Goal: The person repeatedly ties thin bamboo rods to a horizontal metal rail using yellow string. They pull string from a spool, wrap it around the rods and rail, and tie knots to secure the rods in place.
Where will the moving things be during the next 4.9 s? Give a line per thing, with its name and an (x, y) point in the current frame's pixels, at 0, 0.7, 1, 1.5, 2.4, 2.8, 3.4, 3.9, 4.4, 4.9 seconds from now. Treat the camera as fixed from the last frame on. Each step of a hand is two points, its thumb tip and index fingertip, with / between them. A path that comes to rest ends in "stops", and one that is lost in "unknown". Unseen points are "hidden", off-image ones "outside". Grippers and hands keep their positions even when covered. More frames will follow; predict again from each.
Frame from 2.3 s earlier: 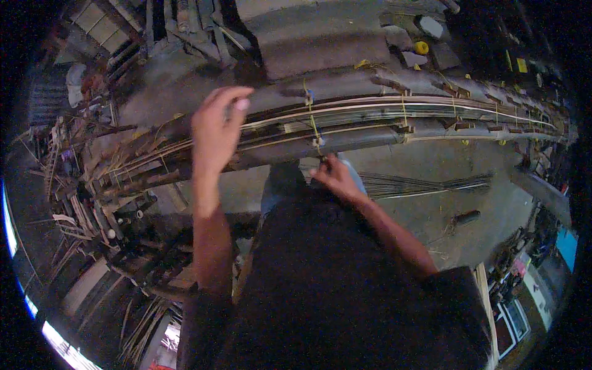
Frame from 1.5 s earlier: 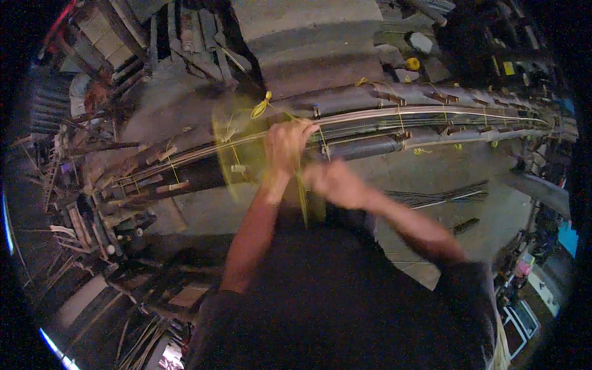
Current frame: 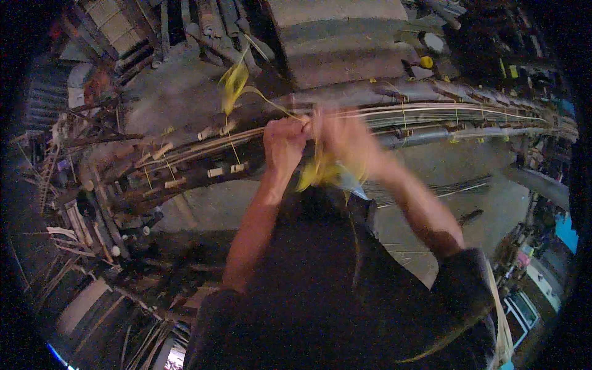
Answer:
yellow string bundle: hidden hidden hidden hidden (246, 83) (217, 105) hidden hidden hidden hidden
yellow string bundle: hidden hidden hidden hidden hidden hidden (183, 195) (149, 117) (185, 96) hidden
left hand: (312, 121)/(304, 118) (237, 67)/(246, 72) (231, 145)/(232, 136) (245, 140)/(244, 138) (245, 62)/(237, 79) (221, 149)/(218, 130) (180, 163)/(181, 156) (180, 157)/(182, 154) (176, 105)/(178, 119) (143, 169)/(147, 164)
right hand: (305, 126)/(307, 131) (362, 205)/(359, 197) (248, 194)/(251, 187) (214, 80)/(221, 84) (284, 133)/(277, 121) (296, 122)/(293, 115) (171, 192)/(174, 184) (145, 112)/(158, 119) (178, 209)/(178, 203) (168, 216)/(170, 212)

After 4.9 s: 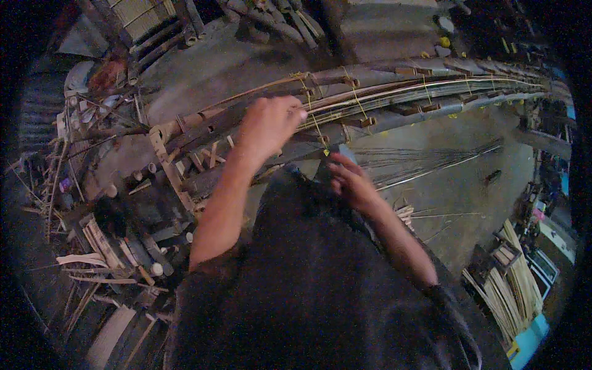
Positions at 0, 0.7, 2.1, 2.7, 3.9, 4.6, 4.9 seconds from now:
thin bamboo strip: hidden hidden (454, 174) (438, 166) hidden (451, 70) (442, 68)
left hand: (303, 113)/(298, 109) (307, 109)/(302, 112) (467, 64)/(468, 52) (489, 104)/(499, 98) (487, 146)/(483, 146) (476, 99)/(466, 101) (420, 102)/(407, 103)
right hand: (327, 180)/(323, 177) (288, 27)/(291, 40) (409, 190)/(407, 189) (425, 170)/(423, 173) (519, 152)/(524, 153) (448, 137)/(446, 136) (447, 126)/(443, 127)

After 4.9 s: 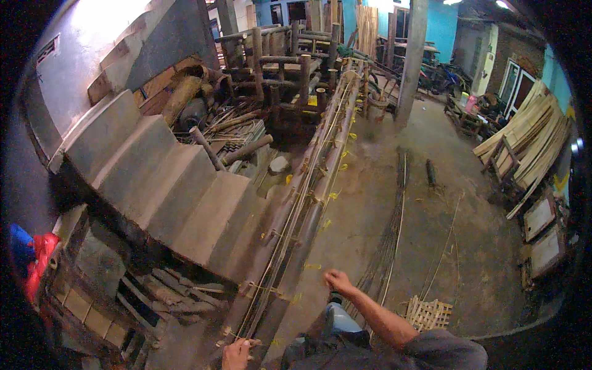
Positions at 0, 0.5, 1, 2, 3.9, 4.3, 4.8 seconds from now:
thin bamboo strip: (287, 231) (296, 220) hidden hidden (341, 117) (333, 128) (333, 132)
left hand: (249, 341)/(254, 340) outside (415, 141)/(424, 135) (320, 101)/(322, 105) (349, 78)/(348, 82) (345, 82)/(344, 88) (344, 87)/(343, 90)
right hand: (325, 277)/(325, 280) (382, 317)/(386, 322) (381, 249)/(382, 248) (353, 111)/(356, 115) (355, 57)/(355, 58) (344, 76)/(345, 78) (359, 84)/(357, 87)

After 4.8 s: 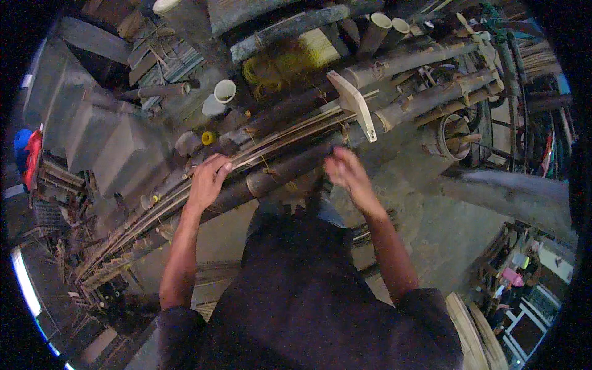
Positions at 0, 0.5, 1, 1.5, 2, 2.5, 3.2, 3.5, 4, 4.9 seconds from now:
yellow string bundle: hidden hidden (237, 108) (254, 83) hidden hidden hidden hidden hidden hidden
yellow string bundle: hidden hidden hidden hidden hidden (268, 88) (282, 61) (273, 66) hidden hidden
left hand: (232, 163)/(230, 163) (257, 163)/(254, 158) (270, 158)/(268, 154) (243, 93)/(252, 95) (278, 97)/(272, 95) (334, 131)/(332, 125) (311, 64)/(309, 73) (268, 76)/(261, 76) (147, 184)/(151, 180) (204, 189)/(206, 189)
right hand: (340, 161)/(335, 154) (281, 200)/(280, 199) (219, 105)/(221, 109) (264, 216)/(269, 211) (359, 190)/(362, 175) (279, 89)/(271, 83) (335, 190)/(325, 179) (362, 118)/(353, 103) (189, 319)/(178, 303) (183, 182)/(191, 181)

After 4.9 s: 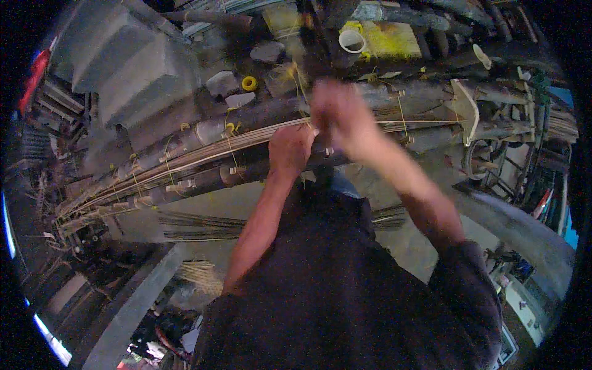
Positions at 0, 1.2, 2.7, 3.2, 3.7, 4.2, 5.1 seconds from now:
yellow string bundle: (289, 46) (238, 97) (238, 97) (238, 97) (238, 97) hidden hidden
yellow string bundle: hidden hidden (155, 138) (140, 116) hidden hidden hidden
yellow string bundle: hidden hidden (205, 196) (183, 157) (163, 110) hidden hidden
left hand: (315, 132)/(310, 133) (238, 155)/(239, 142) (139, 139)/(148, 135) (183, 160)/(183, 157) (170, 119)/(176, 129) (125, 133)/(129, 126) (126, 157)/(133, 162)
right hand: (311, 114)/(320, 118) (233, 180)/(231, 165) (199, 213)/(205, 200) (172, 130)/(179, 119) (187, 212)/(185, 204) (161, 219)/(168, 202) (151, 217)/(151, 212)

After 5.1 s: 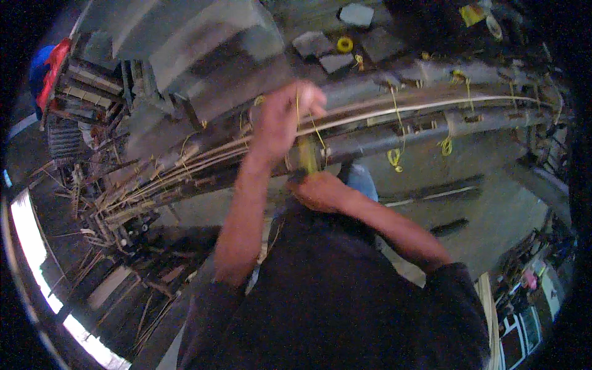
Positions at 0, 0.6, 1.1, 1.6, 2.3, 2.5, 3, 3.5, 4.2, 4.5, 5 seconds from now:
yellow string bundle: hidden (247, 106) (196, 116) (269, 205) hidden hidden hidden hidden hidden hidden hidden
yellow string bundle: hidden (269, 189) (231, 99) (244, 64) hidden hidden hidden hidden hidden hidden hidden
yellow string bundle: hidden hidden hidden hidden hidden hidden hidden hidden (153, 150) (141, 164) (185, 113)
yellow string bundle: hidden hidden hidden hidden hidden hidden hidden hidden hidden (199, 202) (217, 209)
left hand: (309, 89)/(316, 100) (233, 100)/(238, 91) (262, 140)/(259, 136) (237, 83)/(245, 92) (228, 149)/(230, 138) (158, 123)/(163, 111) (155, 152)/(160, 143) (197, 168)/(197, 161) (195, 165)/(190, 148) (180, 168)/(185, 166) (176, 120)/(178, 115)
right hand: (299, 194)/(293, 188) (276, 205)/(271, 193) (215, 101)/(227, 97) (278, 154)/(265, 144) (253, 203)/(258, 196) (228, 160)/(230, 165) (233, 161)/(230, 165) (158, 190)/(163, 172) (144, 157)/(146, 143) (205, 211)/(198, 206) (224, 169)/(226, 168)

